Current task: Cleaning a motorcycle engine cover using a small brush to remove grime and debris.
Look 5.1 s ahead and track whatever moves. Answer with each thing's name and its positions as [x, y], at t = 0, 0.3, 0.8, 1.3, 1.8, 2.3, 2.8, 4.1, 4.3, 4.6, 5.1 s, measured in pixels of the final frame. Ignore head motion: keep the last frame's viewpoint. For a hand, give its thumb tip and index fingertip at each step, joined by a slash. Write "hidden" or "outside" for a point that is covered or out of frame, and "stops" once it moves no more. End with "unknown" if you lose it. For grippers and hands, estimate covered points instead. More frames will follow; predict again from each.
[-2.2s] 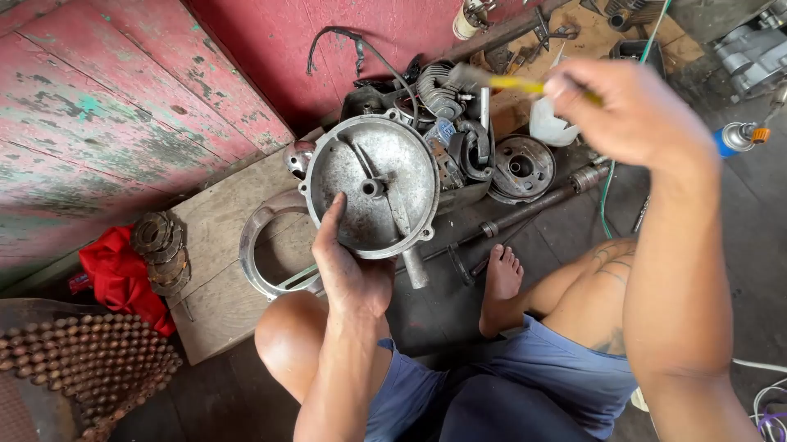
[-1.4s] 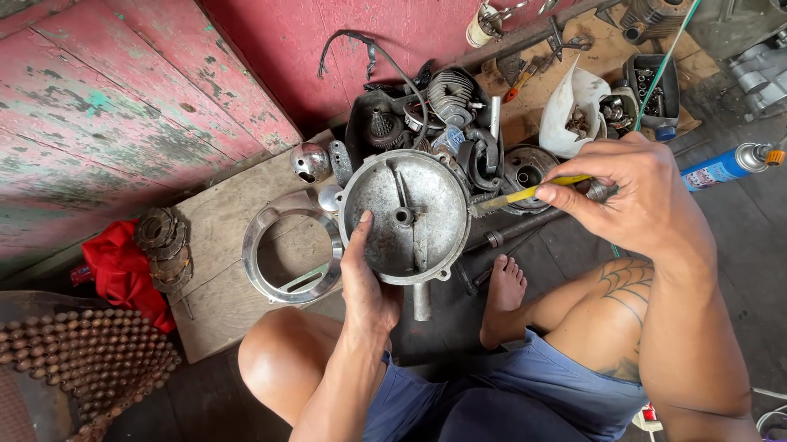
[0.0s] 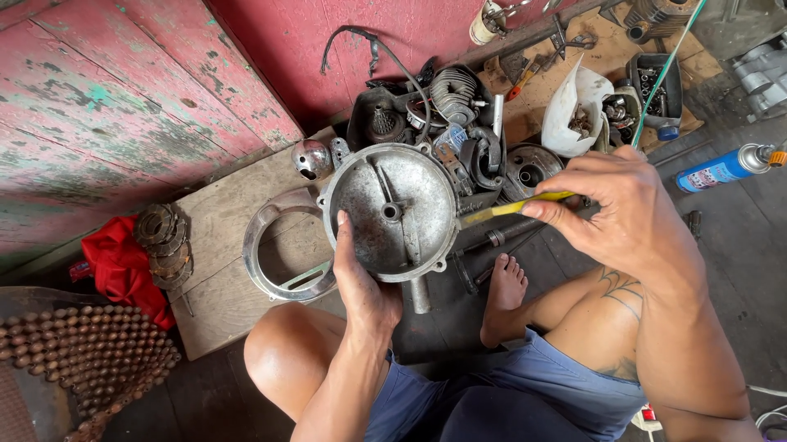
round silver metal engine cover: [391, 211] [392, 209] [391, 209] [391, 211] [400, 203] [453, 157] [424, 158] [418, 165] [414, 166] [415, 167] [437, 139]
small yellow-handled wire brush: [521, 205] [518, 214] [503, 236] [503, 232] [506, 229] [519, 220] [551, 189] [529, 213] [549, 187] [555, 186] [653, 38]
left hand: [340, 216]/[359, 196] [342, 214]/[360, 194] [339, 217]/[362, 194] [336, 222]/[351, 198] [343, 222]/[352, 225] [398, 168]/[419, 144] [375, 183]/[393, 161] [366, 196]/[366, 188] [365, 194]/[363, 190] [367, 195]/[348, 222] [401, 155]/[406, 133]
right hand: [524, 211]/[534, 197] [530, 222]/[532, 207] [511, 251]/[518, 227] [509, 245]/[520, 223] [503, 246]/[511, 221] [521, 225]/[538, 211] [555, 192]/[584, 181] [535, 226]/[550, 203] [555, 199]/[575, 175] [559, 187]/[582, 177] [676, 46]/[640, 78]

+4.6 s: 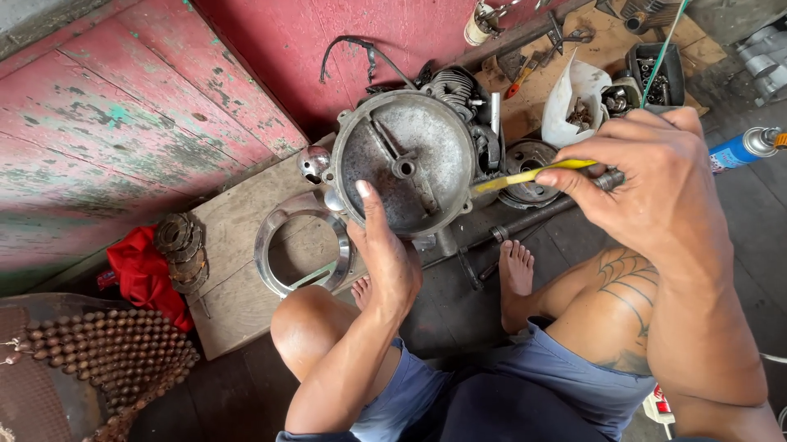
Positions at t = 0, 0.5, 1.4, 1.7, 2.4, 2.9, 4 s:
round silver metal engine cover: [405, 165] [420, 136] [478, 227] [469, 223] [456, 217] [467, 222] [466, 232]
small yellow-handled wire brush: [534, 174] [606, 29] [532, 172] [546, 175] [530, 187] [539, 194] [536, 189]
left hand: [355, 191]/[346, 220] [385, 153]/[393, 133] [436, 209]/[439, 211] [412, 233]/[418, 200] [404, 233]/[406, 198] [408, 237]/[418, 201] [411, 244]/[415, 211]
right hand: [536, 176]/[559, 164] [623, 36]/[601, 68] [505, 196]/[510, 168] [546, 185]/[540, 169] [534, 196]/[533, 180] [543, 200]/[546, 185] [542, 192]/[549, 179]

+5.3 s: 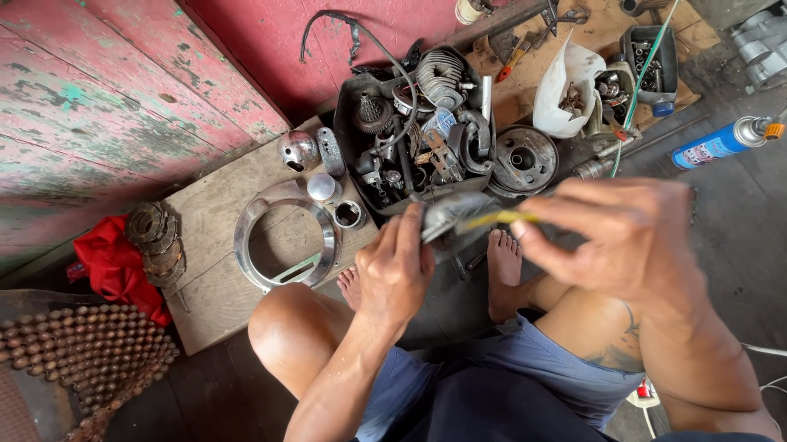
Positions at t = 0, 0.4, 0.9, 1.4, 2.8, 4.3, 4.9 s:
round silver metal engine cover: [455, 217] [464, 225] [459, 228] [457, 234] [474, 224] [458, 223] [453, 215]
small yellow-handled wire brush: [513, 217] [504, 228] [574, 204] [578, 224] [523, 238] [530, 198] [521, 199]
left hand: [412, 234]/[414, 205] [415, 237]/[420, 207] [403, 239]/[405, 211] [412, 271]/[400, 225] [423, 240]/[427, 213] [415, 248]/[423, 210] [423, 245]/[419, 201]
right hand: [512, 221]/[520, 210] [500, 236]/[510, 223] [579, 203]/[594, 201] [586, 221]/[578, 213] [530, 232]/[521, 226] [532, 199]/[528, 189] [524, 208]/[520, 189]

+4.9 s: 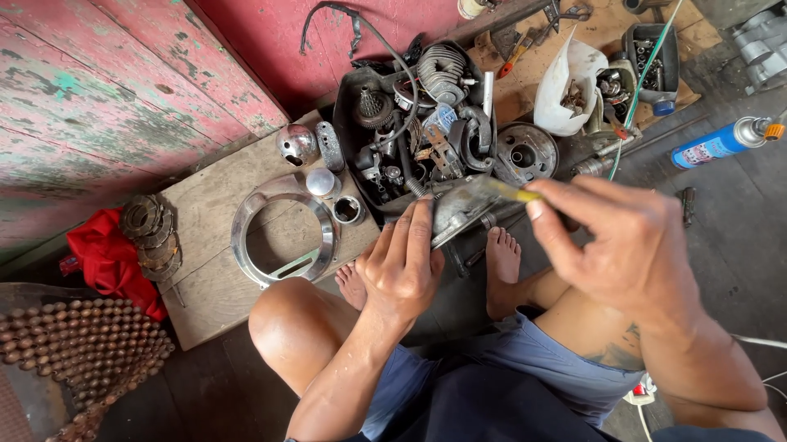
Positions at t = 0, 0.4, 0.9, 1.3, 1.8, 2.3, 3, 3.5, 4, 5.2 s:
round silver metal engine cover: [459, 211] [459, 203] [456, 205] [456, 201] [460, 193] [460, 195] [469, 198] [480, 206] [446, 191] [450, 173]
small yellow-handled wire brush: [528, 196] [518, 199] [511, 201] [511, 204] [543, 205] [517, 209] [560, 165] [536, 192] [516, 186] [498, 177]
left hand: [428, 242]/[424, 196] [413, 229]/[424, 186] [408, 225]/[425, 186] [406, 219]/[427, 182] [400, 224]/[422, 184] [407, 223]/[426, 184] [406, 239]/[421, 195] [460, 246]/[448, 196] [407, 247]/[402, 183] [418, 219]/[414, 161]
right hand: [531, 205]/[527, 186] [524, 207]/[514, 190] [517, 207]/[509, 188] [519, 210]/[508, 189] [552, 218]/[542, 197] [524, 221]/[515, 197] [520, 179]/[543, 148] [507, 189]/[507, 184] [535, 201]/[511, 168] [523, 196]/[497, 163]

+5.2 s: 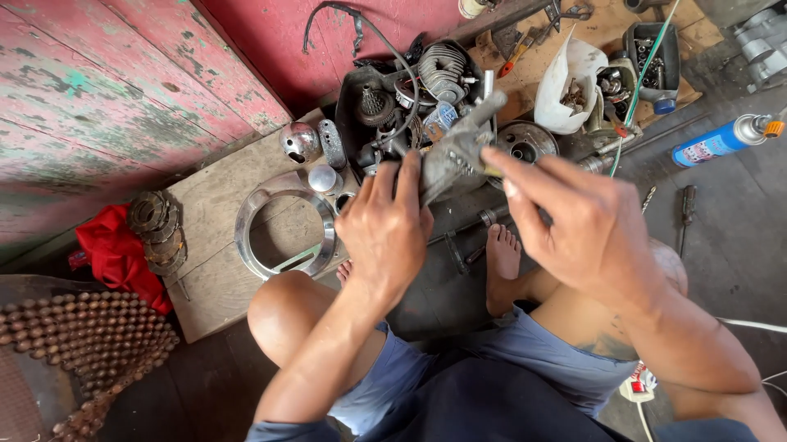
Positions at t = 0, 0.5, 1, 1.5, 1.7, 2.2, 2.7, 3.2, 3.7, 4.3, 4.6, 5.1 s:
round silver metal engine cover: [445, 166] [404, 111] [412, 138] [420, 130] [420, 129] [431, 136] [429, 137] [426, 135] [431, 134] [442, 156] [448, 159] [444, 146]
small yellow-handled wire brush: [489, 167] [498, 107] [452, 161] [449, 149] [443, 157] [464, 128] [464, 117] [458, 128] [450, 134] [439, 132] [442, 141] [440, 144]
left hand: [415, 211]/[410, 153] [364, 175]/[359, 107] [376, 183]/[374, 132] [392, 182]/[383, 126] [389, 177]/[382, 124] [393, 167]/[398, 128] [409, 184]/[396, 127] [398, 192]/[388, 128] [405, 183]/[395, 126] [414, 170]/[410, 137] [421, 171]/[418, 141] [413, 167]/[412, 134]
right hand: [514, 185]/[489, 153] [485, 116]/[508, 125] [462, 168]/[487, 179] [461, 160]/[484, 174] [456, 169]/[479, 177] [474, 141]/[497, 153] [477, 124]/[496, 155] [469, 138]/[487, 163] [460, 145]/[482, 167] [450, 151]/[470, 164] [455, 156]/[476, 171] [450, 160]/[464, 170]

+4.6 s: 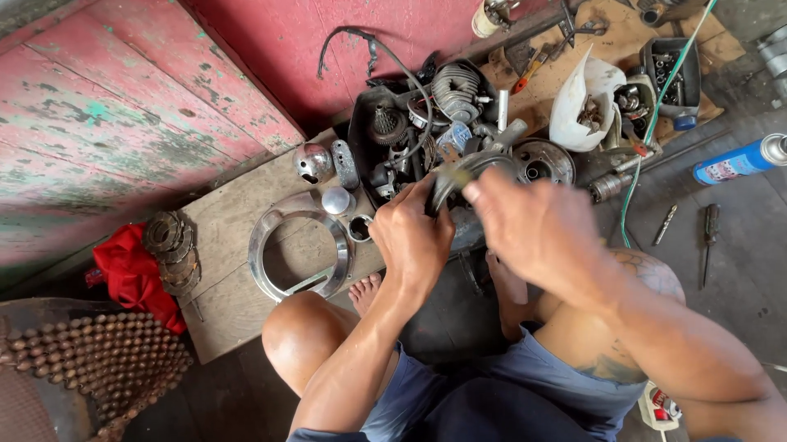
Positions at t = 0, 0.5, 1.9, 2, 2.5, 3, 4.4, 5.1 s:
round silver metal engine cover: [467, 194] [464, 183] [461, 178] [462, 177] [461, 171] [460, 169] [472, 193] [474, 196]
small yellow-handled wire brush: [462, 179] [461, 183] [511, 179] [497, 201] [502, 198] [525, 164] [530, 149] [536, 186]
left hand: [440, 205]/[437, 176] [433, 203]/[432, 171] [421, 221]/[426, 173] [432, 213]/[429, 172] [423, 207]/[428, 169] [419, 208]/[423, 166] [450, 228]/[461, 189] [444, 231]/[458, 191]
right hand: [477, 196]/[498, 208] [473, 201]/[486, 209] [523, 190]/[551, 215] [508, 211]/[537, 222] [514, 207]/[539, 229] [533, 170]/[559, 202] [507, 154]/[511, 184] [496, 155]/[493, 182]

